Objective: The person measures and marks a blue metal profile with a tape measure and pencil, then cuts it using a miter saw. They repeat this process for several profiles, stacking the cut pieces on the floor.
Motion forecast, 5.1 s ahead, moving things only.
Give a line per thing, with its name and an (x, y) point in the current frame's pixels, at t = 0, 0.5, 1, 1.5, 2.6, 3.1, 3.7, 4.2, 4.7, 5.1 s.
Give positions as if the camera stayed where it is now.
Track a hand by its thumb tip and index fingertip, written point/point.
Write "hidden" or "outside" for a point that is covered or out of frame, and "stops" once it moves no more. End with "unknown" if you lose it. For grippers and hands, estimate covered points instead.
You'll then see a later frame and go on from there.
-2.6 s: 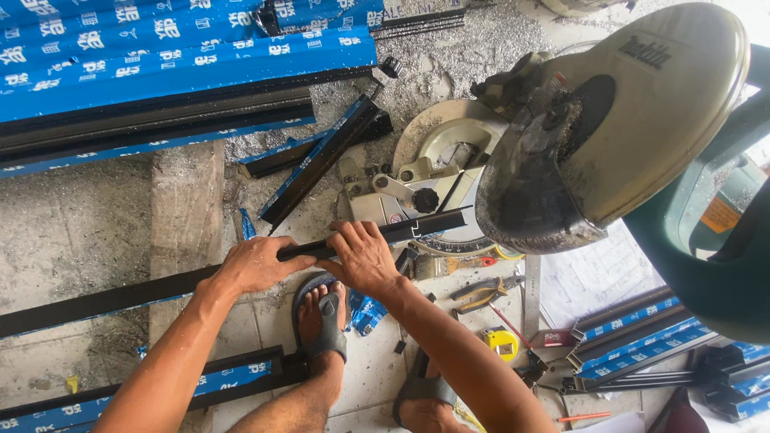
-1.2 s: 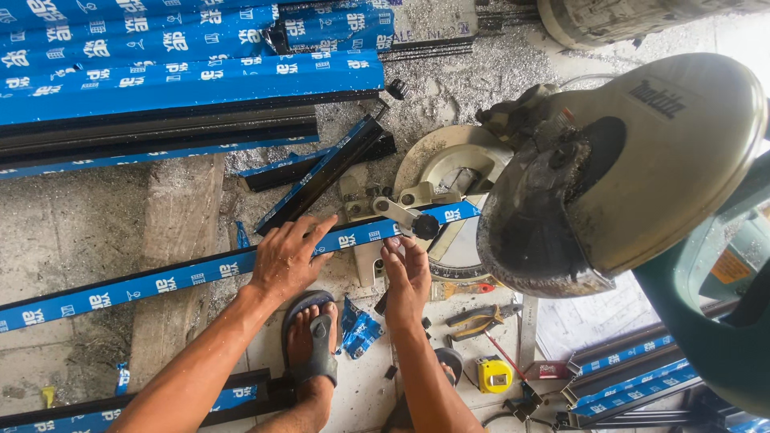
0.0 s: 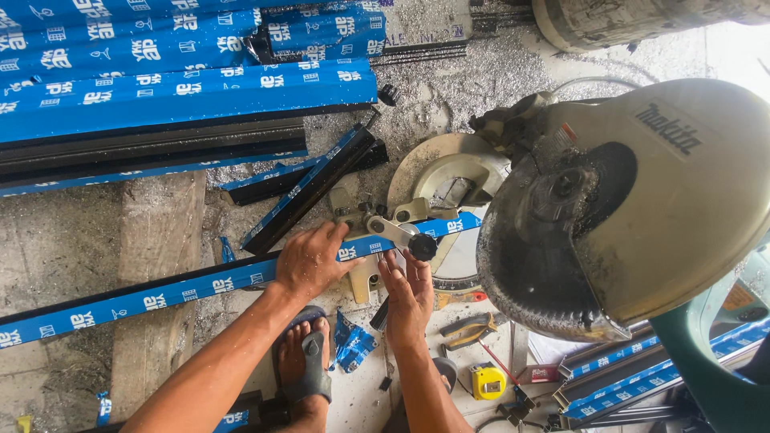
long black metal profile with blue film: (235, 278) (231, 279) (219, 281) (214, 281) (225, 281) (226, 288) (199, 299) (239, 291) (241, 292) (242, 297)
Makita miter saw with green handle: (626, 210) (626, 210) (626, 210) (626, 210) (626, 210) (630, 199) (576, 249) (541, 237) (537, 237) (532, 234)
left hand: (360, 267)/(345, 241) (366, 265)/(347, 240) (372, 265)/(350, 237) (373, 262)/(350, 222) (376, 261)/(351, 226) (380, 263)/(349, 216) (376, 261)/(341, 222) (378, 266)/(342, 223) stops
right hand: (396, 277)/(408, 262) (397, 275)/(412, 258) (417, 280)/(470, 246) (425, 267)/(413, 234) (412, 255)/(435, 249) outside (575, 402)/(714, 385) (525, 377)/(621, 380) (519, 376)/(611, 385) (517, 375)/(612, 387)

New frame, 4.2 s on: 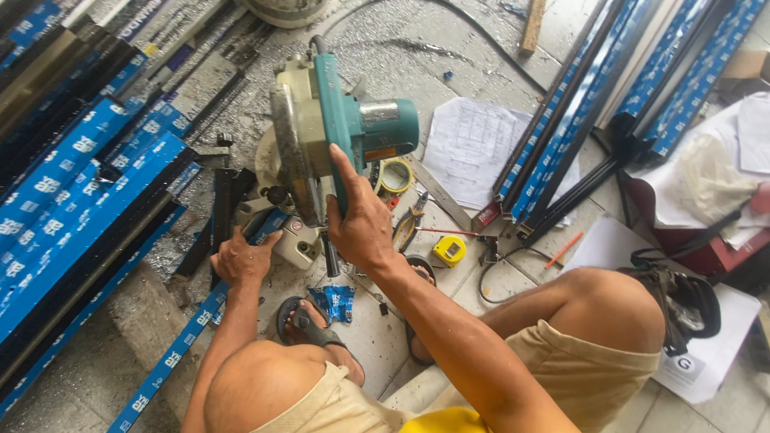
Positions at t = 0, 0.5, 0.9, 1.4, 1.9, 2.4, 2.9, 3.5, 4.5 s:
long black metal profile with blue film: (202, 319) (202, 317) (203, 318) (200, 320) (203, 318) (206, 309) (203, 315) (203, 315) (185, 336)
Makita miter saw with green handle: (322, 132) (322, 134) (318, 135) (319, 139) (321, 140) (326, 142) (323, 145) (323, 147) (293, 91)
right hand: (334, 203)/(336, 153) (333, 206)/(337, 160) (332, 207)/(337, 161) (332, 208)/(337, 162) (335, 209)/(338, 167) (336, 220)/(341, 183) (337, 224)/(343, 190) (339, 226)/(344, 195) (305, 78)/outside

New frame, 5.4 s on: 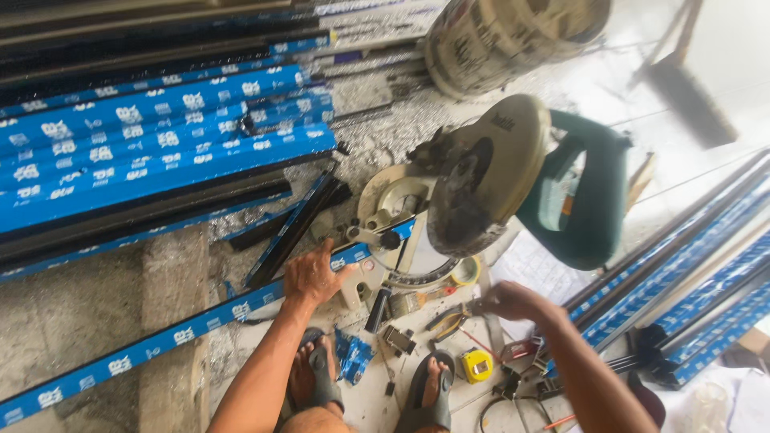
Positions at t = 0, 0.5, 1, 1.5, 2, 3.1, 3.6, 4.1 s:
long black metal profile with blue film: (211, 320) (219, 316) (194, 328) (195, 330) (185, 335) (190, 335) (184, 334) (190, 331)
Makita miter saw with green handle: (511, 174) (511, 174) (507, 185) (469, 217) (450, 223) (476, 220) (584, 307) (584, 307)
right hand: (474, 315)/(479, 316) outside (561, 200)/(605, 133) (494, 279)/(546, 234) (468, 301)/(513, 271) (516, 257)/(597, 186) (380, 282)/(382, 245) (382, 270)/(381, 268)

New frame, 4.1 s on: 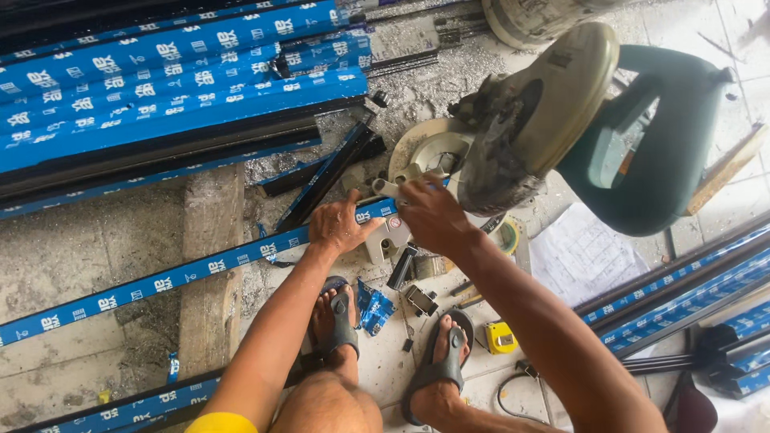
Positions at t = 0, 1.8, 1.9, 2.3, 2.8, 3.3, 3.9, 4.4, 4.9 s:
long black metal profile with blue film: (223, 262) (78, 352) (54, 347) outside hidden hidden (614, 332) (335, 288) (152, 313)
left hand: (378, 226)/(358, 207) (102, 333)/(163, 328) (89, 341)/(157, 336) outside unknown

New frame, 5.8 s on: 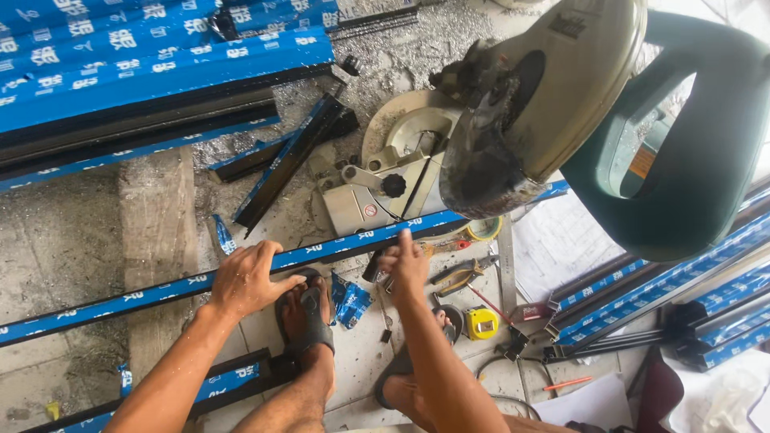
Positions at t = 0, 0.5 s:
left hand: (300, 285)/(279, 259) (288, 297)/(256, 264)

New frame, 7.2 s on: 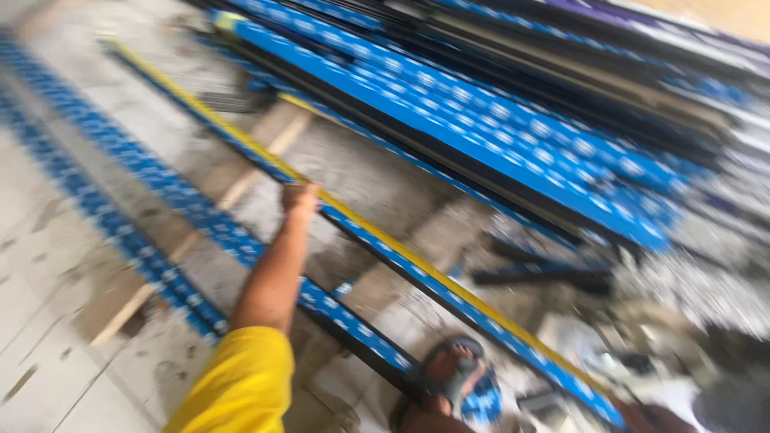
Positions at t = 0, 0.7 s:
long black metal profile with blue film: (337, 219) (473, 305)
yellow tape measure: (620, 411) (632, 401)
left hand: (321, 201)/(307, 198) (481, 328)/(492, 295)

